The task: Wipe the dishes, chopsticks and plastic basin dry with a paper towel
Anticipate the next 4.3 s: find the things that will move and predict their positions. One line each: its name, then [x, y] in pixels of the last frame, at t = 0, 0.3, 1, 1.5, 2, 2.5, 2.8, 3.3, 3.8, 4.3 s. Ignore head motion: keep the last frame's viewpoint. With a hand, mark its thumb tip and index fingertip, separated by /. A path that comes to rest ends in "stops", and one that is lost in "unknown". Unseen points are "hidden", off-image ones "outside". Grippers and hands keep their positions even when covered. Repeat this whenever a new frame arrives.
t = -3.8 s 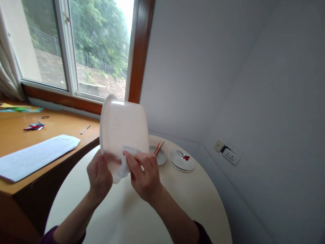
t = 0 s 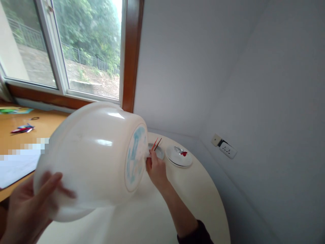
white paper towel: [148, 155] [149, 182] [147, 195] [148, 195] [149, 192] [147, 187] [146, 187] [142, 187] [146, 183] [143, 182]
right hand: [150, 157]/[147, 150] [153, 184]/[148, 179] [152, 193]/[146, 188] [152, 193]/[147, 188] [150, 188]/[149, 190] [147, 186]/[145, 182] [149, 182]/[144, 181] [146, 188]/[146, 179] [151, 183]/[151, 183] [139, 193]/[143, 194]

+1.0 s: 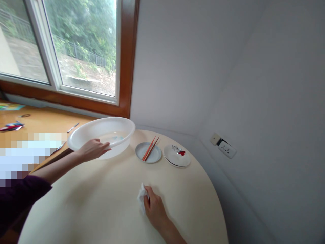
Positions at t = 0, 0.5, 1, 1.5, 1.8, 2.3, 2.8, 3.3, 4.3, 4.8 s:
white paper towel: [142, 198] [143, 197] [144, 194] [141, 190] [141, 190] [136, 190] [141, 185] [137, 185] [143, 188] [145, 184]
left hand: [110, 148]/[104, 149] [113, 147]/[108, 149] [115, 149]/[117, 139] [140, 185]/[139, 192] [141, 188]/[140, 192] [133, 185]/[133, 186] [130, 179]/[126, 179] [138, 188]/[135, 194] [130, 188]/[128, 191] [129, 184]/[125, 189]
right hand: [147, 196]/[141, 190] [147, 195]/[142, 190] [146, 191]/[145, 192] [141, 188]/[140, 185] [144, 184]/[139, 183] [141, 191]/[142, 181] [146, 185]/[146, 185] [133, 197]/[137, 197] [159, 183]/[160, 184] [163, 182]/[164, 184]

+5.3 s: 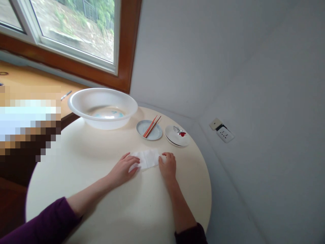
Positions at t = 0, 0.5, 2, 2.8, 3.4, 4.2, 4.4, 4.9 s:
left hand: [136, 167]/[140, 165] [134, 172]/[139, 165] [132, 172]/[140, 166] stops
right hand: [162, 157]/[162, 155] [159, 159]/[159, 155] [156, 151]/[157, 149] [158, 150]/[158, 150] [160, 149]/[159, 150] [161, 149]/[159, 147] stops

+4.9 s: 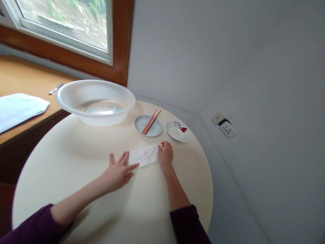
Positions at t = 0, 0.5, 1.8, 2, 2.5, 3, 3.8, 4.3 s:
white paper towel: [144, 157] [143, 155] [144, 153] [145, 153] [139, 161] [138, 162] [124, 157] [124, 157]
left hand: [128, 172]/[139, 164] [128, 173]/[138, 165] [128, 161]/[130, 162] [131, 164]/[132, 166] [135, 158]/[134, 154] [136, 160]/[131, 161] [123, 152]/[125, 150] [123, 151]/[124, 149]
right hand: [161, 145]/[160, 144] [139, 160]/[139, 148] [142, 164]/[143, 149] [148, 158]/[143, 148] [147, 162]/[140, 150] [145, 163]/[140, 153] [144, 120]/[148, 117] [140, 114]/[143, 111]

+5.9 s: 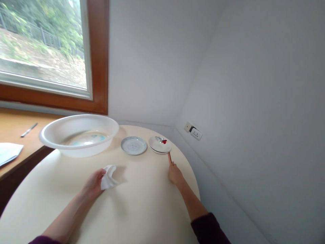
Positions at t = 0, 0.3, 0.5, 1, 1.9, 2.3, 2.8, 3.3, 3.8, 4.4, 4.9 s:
white paper towel: [109, 177] [110, 174] [110, 173] [110, 174] [107, 169] [109, 170] [107, 171] [110, 172] [108, 171] [112, 172] [113, 175]
bunch of red and wooden chopsticks: [170, 160] [167, 164] stops
pale blue plate: [134, 146] [134, 146] [134, 146] [134, 146] [132, 162] [130, 169] stops
right hand: [170, 170]/[170, 163] [163, 164]/[165, 162] [166, 163]/[167, 162] [166, 161]/[162, 157] [129, 175]/[125, 174] [119, 171]/[121, 169] [115, 171]/[115, 173] [119, 171]/[120, 174] [111, 174]/[112, 175] [118, 174]/[117, 176] [115, 175]/[118, 167]

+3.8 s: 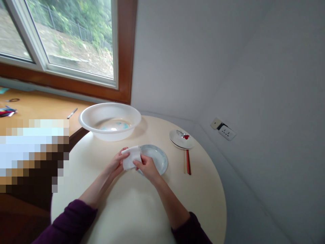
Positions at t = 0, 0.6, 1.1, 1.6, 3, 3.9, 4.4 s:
white paper towel: [132, 158] [134, 159] [135, 162] [148, 161] [133, 175] [150, 181] [152, 177]
pale blue plate: [153, 160] [153, 160] [153, 160] [153, 160] [150, 165] stops
left hand: [131, 155]/[128, 150] [131, 155]/[127, 149] [131, 157]/[128, 150] [125, 150]/[123, 150] [133, 156]/[133, 163] [132, 156]/[132, 161] [135, 156]/[135, 160]
right hand: [134, 161]/[134, 162] [140, 162]/[139, 163] [137, 163]/[140, 156] [153, 168]/[151, 162] [140, 176]/[133, 174] [161, 194]/[151, 185] [155, 181]/[151, 181]

